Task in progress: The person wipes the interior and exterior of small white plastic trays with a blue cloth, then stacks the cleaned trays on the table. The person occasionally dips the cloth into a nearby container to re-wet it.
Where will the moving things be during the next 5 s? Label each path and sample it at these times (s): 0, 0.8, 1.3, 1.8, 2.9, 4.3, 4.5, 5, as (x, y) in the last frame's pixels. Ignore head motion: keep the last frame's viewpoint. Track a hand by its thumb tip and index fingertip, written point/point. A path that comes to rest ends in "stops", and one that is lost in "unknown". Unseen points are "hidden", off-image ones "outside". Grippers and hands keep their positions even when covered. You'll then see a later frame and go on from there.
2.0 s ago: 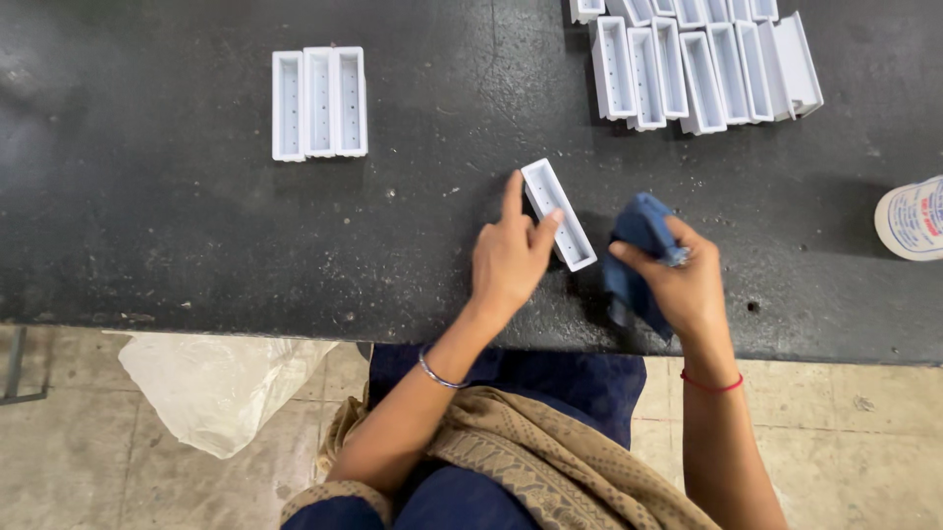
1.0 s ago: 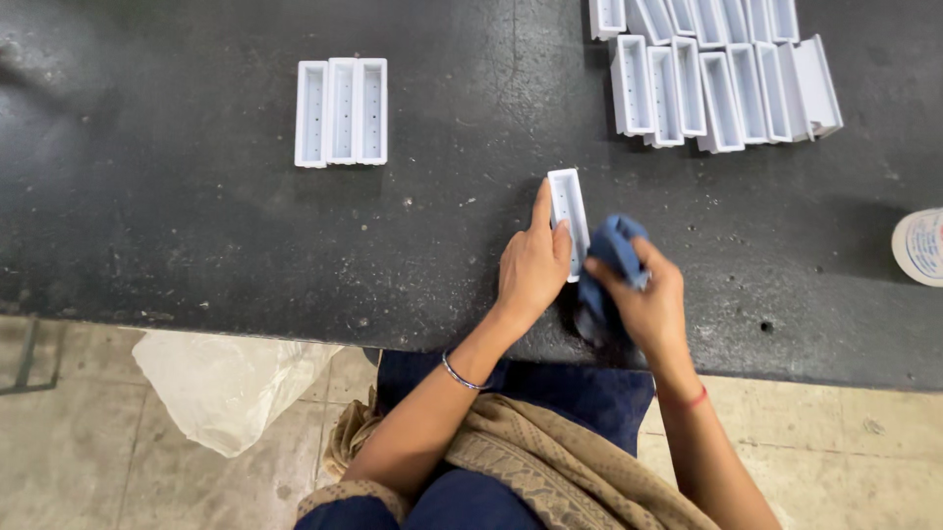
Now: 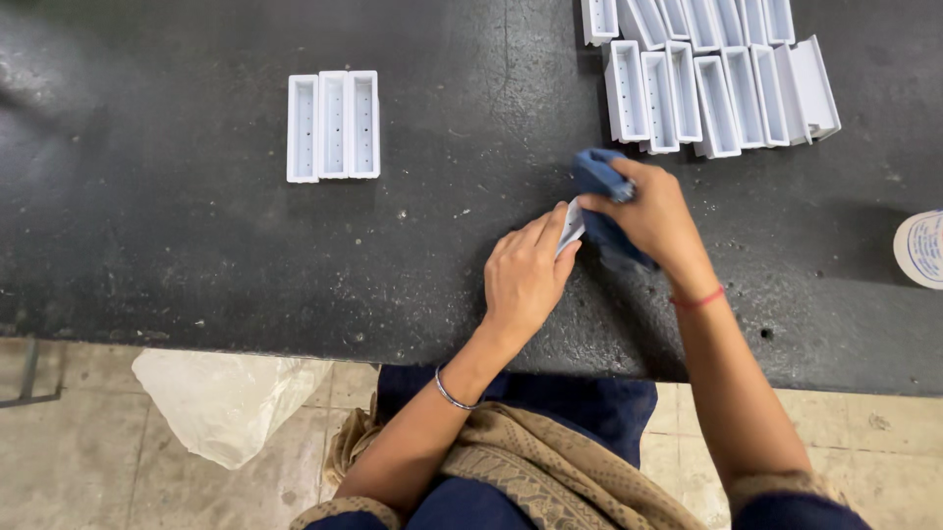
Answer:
blue cloth: (604, 199) (758, 303) (759, 318) (752, 321) (648, 215) (646, 263) (644, 252) (641, 265)
white plastic tray: (564, 233) (515, 169) (395, 111) (386, 121) stops
white plastic tray: (628, 91) (628, 91) (628, 91) (628, 91) (605, 256) (570, 246) stops
left hand: (575, 245)/(561, 203) (516, 205)/(532, 149) (410, 130)/(400, 67) (610, 163)/(614, 142) (608, 324)/(595, 314) (603, 259)/(599, 223) (603, 259)/(598, 222) (590, 258)/(605, 231)
right hand: (581, 200)/(597, 168) (737, 288)/(745, 281) (750, 305)/(757, 307) (742, 302)/(760, 292) (621, 210)/(636, 192) (622, 247)/(639, 224) (620, 243)/(637, 232) (618, 257)/(634, 236)

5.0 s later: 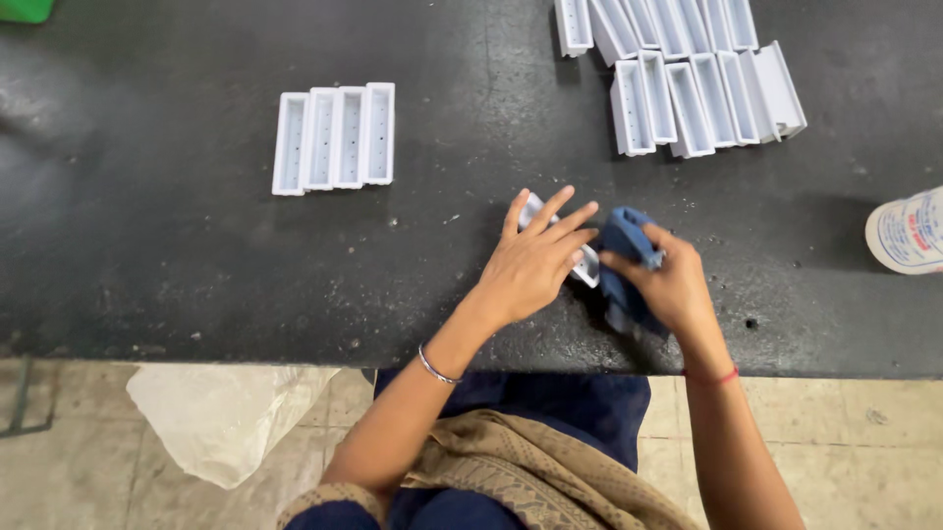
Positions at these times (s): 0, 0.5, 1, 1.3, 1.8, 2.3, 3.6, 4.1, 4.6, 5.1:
blue cloth: (628, 262) (612, 288) (592, 189) (599, 251) (668, 285) (641, 253) (721, 298) stops
white plastic tray: (560, 240) (567, 241) (571, 238) (568, 233) (578, 254) (592, 251) (411, 123) (402, 127) stops
left hand: (578, 257)/(591, 231) (563, 240)/(541, 196) (563, 240)/(548, 199) (561, 236)/(547, 193) (575, 239)/(589, 217) (608, 267)/(605, 232) (431, 134)/(408, 87) (420, 174)/(365, 115) (399, 179)/(345, 112) (414, 179)/(367, 114)
right hand: (605, 255)/(619, 235) (590, 284)/(605, 266) (571, 186)/(587, 165) (577, 248)/(591, 232) (641, 276)/(653, 258) (620, 243)/(633, 231) (703, 284)/(720, 287) (704, 285)/(715, 290) stops

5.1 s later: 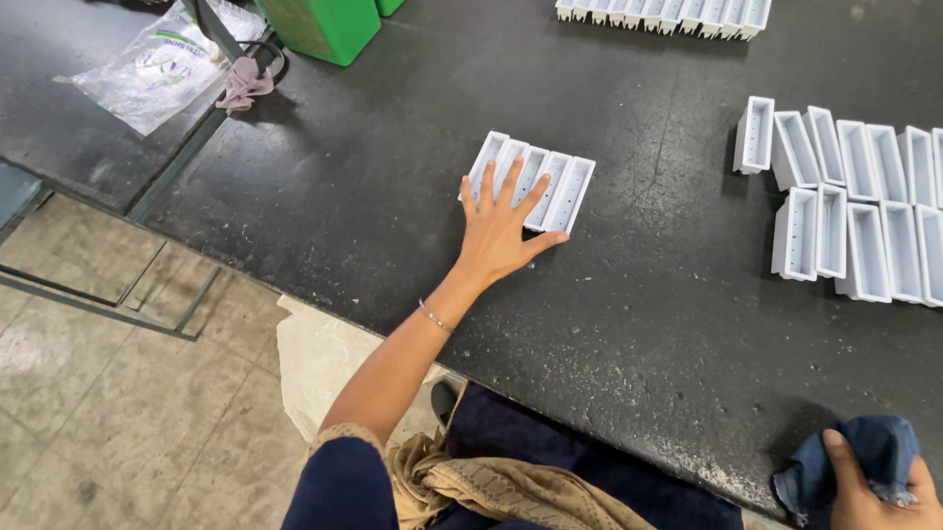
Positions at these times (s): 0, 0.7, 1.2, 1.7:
left hand: (563, 240)/(543, 180) (561, 242)/(546, 194) (549, 247)/(561, 201) (556, 244)/(561, 194)

